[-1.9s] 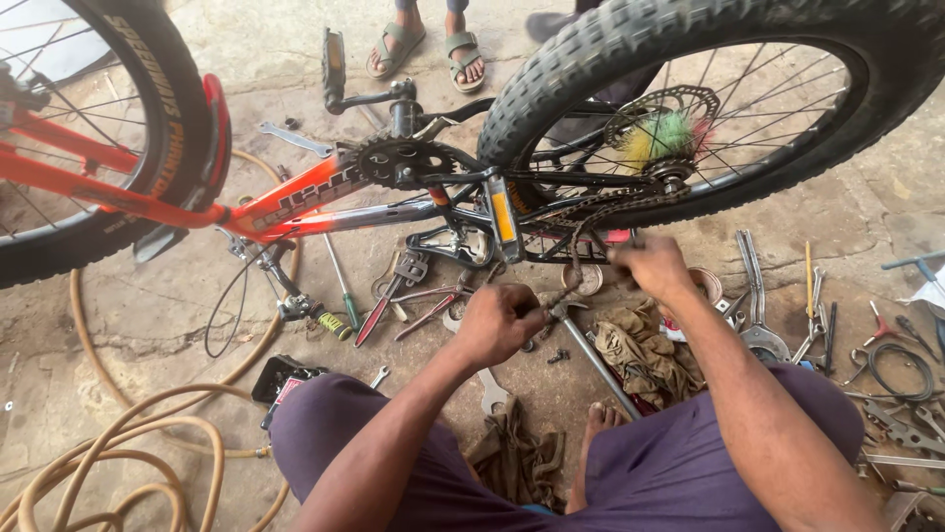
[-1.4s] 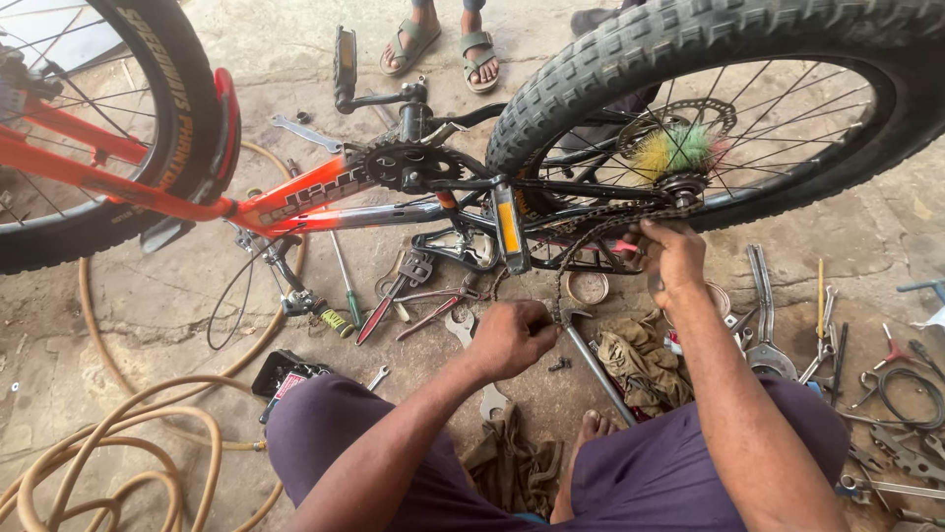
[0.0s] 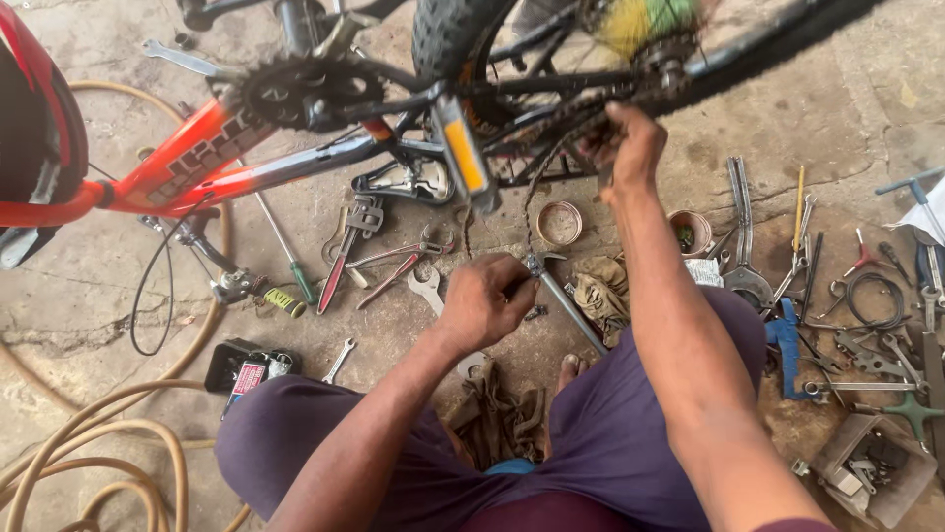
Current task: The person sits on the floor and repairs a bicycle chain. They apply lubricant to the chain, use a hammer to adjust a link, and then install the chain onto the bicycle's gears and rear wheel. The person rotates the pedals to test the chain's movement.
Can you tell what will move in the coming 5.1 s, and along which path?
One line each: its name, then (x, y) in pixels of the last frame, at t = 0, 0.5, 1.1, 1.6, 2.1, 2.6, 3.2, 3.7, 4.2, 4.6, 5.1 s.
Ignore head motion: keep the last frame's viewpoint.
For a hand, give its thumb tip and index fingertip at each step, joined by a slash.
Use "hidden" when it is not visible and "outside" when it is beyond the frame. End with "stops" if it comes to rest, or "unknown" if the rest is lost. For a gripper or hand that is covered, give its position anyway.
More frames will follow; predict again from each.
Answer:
bicycle chain: (529, 207) (575, 220) (592, 259) (521, 269) (530, 261) (540, 232) (543, 233) (522, 288) (542, 254) (544, 247) (529, 256)
small round tin: (560, 223) (560, 223) (560, 223) (555, 225) (600, 221) (685, 234) (674, 243) (685, 234) stops
left hand: (530, 285)/(524, 285) (545, 326)/(532, 323) (528, 298)/(520, 303) (481, 298)/(471, 307) (500, 284)/(493, 291) (497, 263)/(491, 274) (509, 267)/(501, 273) (527, 310)/(524, 307) (540, 266)/(534, 277) (555, 262)/(517, 252) (502, 278)/(484, 267)
right hand: (614, 109)/(602, 116) (614, 100)/(615, 107) (646, 201)/(629, 179) (558, 237)/(560, 196) (583, 242)/(605, 189) (656, 239)/(702, 221) (637, 235)/(670, 203) (529, 313)/(509, 284) (543, 265)/(539, 262) (545, 265)/(537, 248) (576, 251)/(575, 246)

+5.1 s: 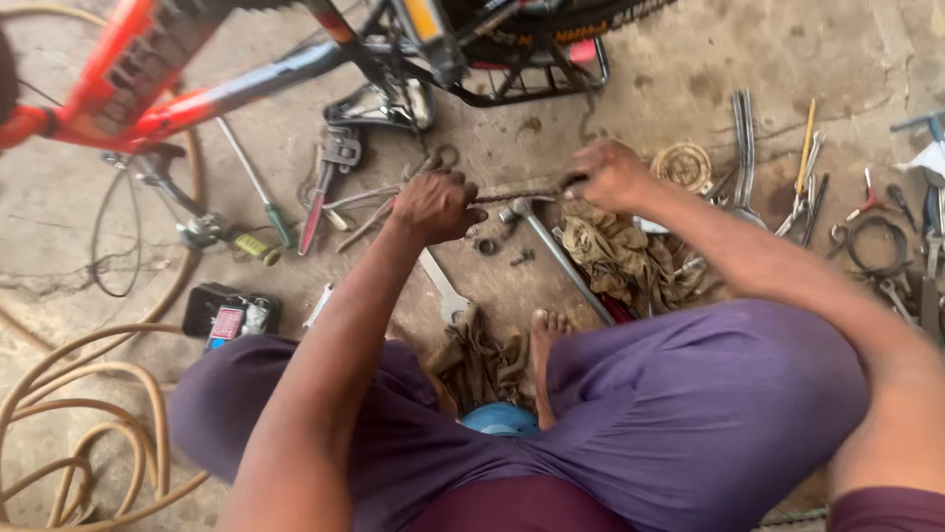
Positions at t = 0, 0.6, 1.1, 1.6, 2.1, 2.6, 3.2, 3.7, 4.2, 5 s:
bicycle chain: (514, 195) (489, 207) (524, 237) (533, 182) (533, 193) (538, 189) (537, 192) (544, 191) (547, 185) (539, 190)
steel claw hammer: (558, 254) (558, 254) (558, 254) (558, 254) (558, 254) (558, 254) (558, 254) (564, 275) (580, 258) (584, 204)
left hand: (484, 218)/(466, 208) (468, 257)/(472, 252) (531, 273)/(527, 246) (522, 198)/(517, 177) (524, 194)/(521, 194) (534, 195)/(524, 201) (536, 194)/(526, 200) (537, 194)/(524, 198) (539, 187)/(527, 189) (536, 190)/(524, 190)
right hand: (563, 190)/(562, 184) (534, 200)/(524, 196) (554, 230)/(538, 213) (541, 180)/(535, 169) (536, 195)/(529, 184) (552, 178)/(536, 170) (546, 190)/(536, 176) (554, 287)/(562, 278) (560, 267)/(572, 230) (571, 230)/(570, 199)

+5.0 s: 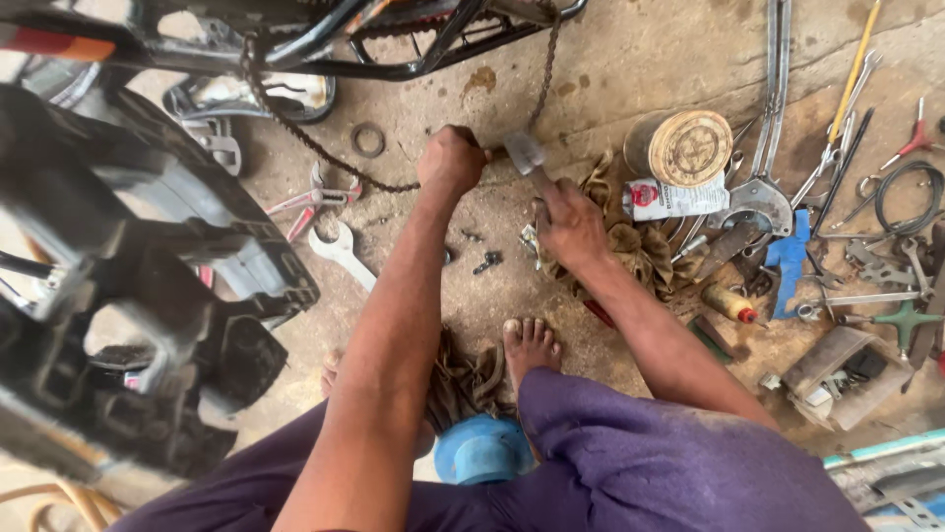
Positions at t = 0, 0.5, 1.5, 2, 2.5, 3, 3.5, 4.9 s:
bicycle chain: (496, 151) (497, 147) (492, 147) (450, 155) (464, 151) (497, 145) stops
steel claw hammer: (558, 210) (577, 196) (563, 198) (571, 233) stops
left hand: (493, 149)/(477, 148) (475, 153)/(463, 151) (477, 150)/(467, 144) (370, 184)/(370, 178) (431, 160)/(425, 153) (472, 155)/(472, 137) (490, 139)/(477, 136) (490, 138)/(475, 139)
right hand: (541, 200)/(537, 166) (552, 189)/(556, 157) (544, 192)/(539, 156) (456, 232)/(435, 226) (428, 232)/(426, 232) (516, 134)/(504, 121) (514, 123)/(513, 106) (505, 132)/(508, 107)

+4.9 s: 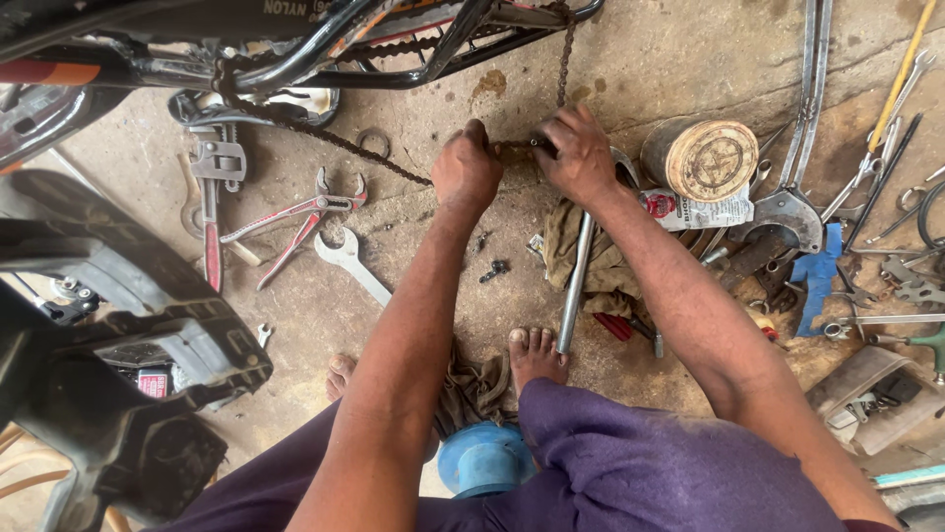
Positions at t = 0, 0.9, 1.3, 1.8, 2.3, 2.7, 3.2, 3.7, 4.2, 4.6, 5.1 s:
bicycle chain: (512, 143) (525, 142) (521, 141) (516, 143) (523, 143) (523, 144) (537, 196) (432, 196) (462, 172) (462, 136) (484, 266)
steel claw hammer: (582, 254) (601, 234) (598, 211) (580, 221) (592, 210) (601, 225) (589, 264) stops
left hand: (501, 141)/(486, 141) (501, 139)/(486, 140) (501, 140)/(488, 140) (501, 137)/(487, 136) (503, 141)/(488, 143) (506, 149)/(495, 145) (481, 291)/(477, 256) (333, 336)/(316, 282) (402, 290)/(385, 275) (405, 294)/(400, 288) (409, 517)/(406, 482)
right hand: (515, 137)/(518, 111) (582, 223)/(599, 194) (579, 194)/(598, 148) (569, 206)/(577, 170) (580, 213)/(592, 180) (594, 202)/(604, 171) (591, 215)/(591, 201) (478, 230)/(462, 225) (511, 126)/(501, 74) outside (488, 196)/(477, 185)

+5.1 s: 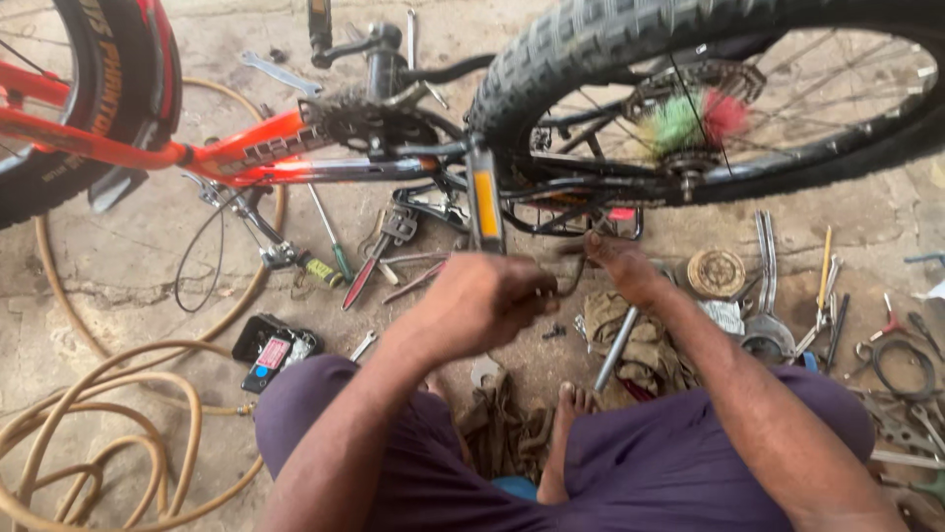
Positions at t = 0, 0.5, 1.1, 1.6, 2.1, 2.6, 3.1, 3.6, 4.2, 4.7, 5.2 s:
bicycle chain: (576, 273) (603, 243) (590, 183) (615, 134) (593, 139) (567, 134) (554, 134) (525, 137) (516, 134) (437, 120) (411, 106)
left hand: (551, 306)/(552, 291) (534, 300)/(542, 267) (433, 213)/(447, 175) (504, 121)/(499, 109) (472, 118)/(472, 117) (426, 120)/(432, 114) (359, 122)/(371, 111) (352, 117)/(357, 108) (309, 111)/(315, 95) (300, 101)/(302, 91) (307, 97)/(303, 90)
right hand: (579, 248)/(567, 255) (700, 214)/(705, 201) (708, 157)/(715, 154) (757, 159)/(764, 148) (733, 168)/(742, 156) (709, 178)/(710, 165) (734, 156)/(734, 147) (580, 221)/(580, 203) (556, 218)/(567, 221) (463, 137)/(473, 112) (442, 107)/(444, 96)

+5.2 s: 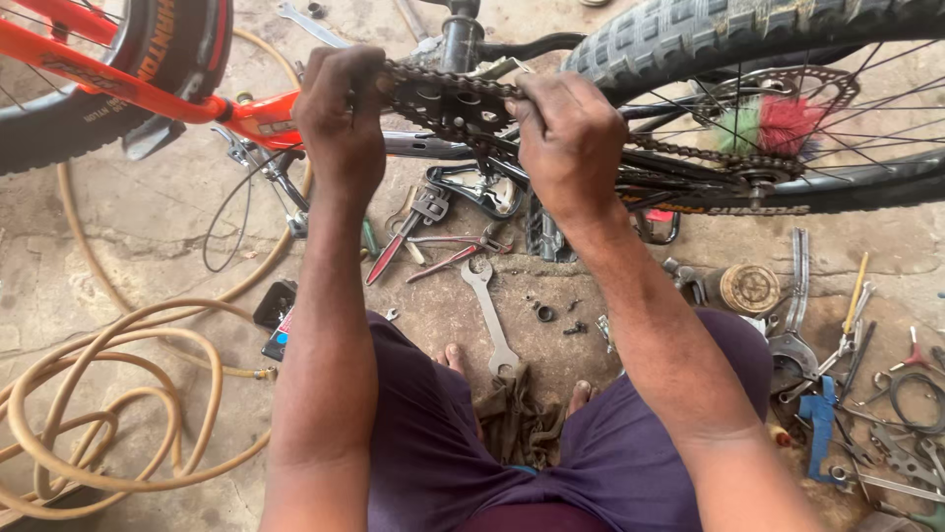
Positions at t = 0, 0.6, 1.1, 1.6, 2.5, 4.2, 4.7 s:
bicycle chain: (487, 87) (494, 77) (497, 75) (500, 76) (518, 93) (555, 72) hidden
orange and black bicycle: (450, 115) (450, 115) (450, 115) (450, 115) (450, 115) (496, 102) (496, 94)
left hand: (382, 66)/(379, 58) (389, 86)/(383, 69) (379, 75)/(380, 64) (396, 81)/(395, 69) (406, 86)/(407, 60) (356, 260)/(341, 270) (314, 306)/(301, 312)
right hand: (517, 91)/(522, 80) (515, 98)/(531, 85) (526, 94)/(540, 82) (500, 130)/(512, 126) (570, 100)/(571, 92) (732, 24)/(736, 31) unknown

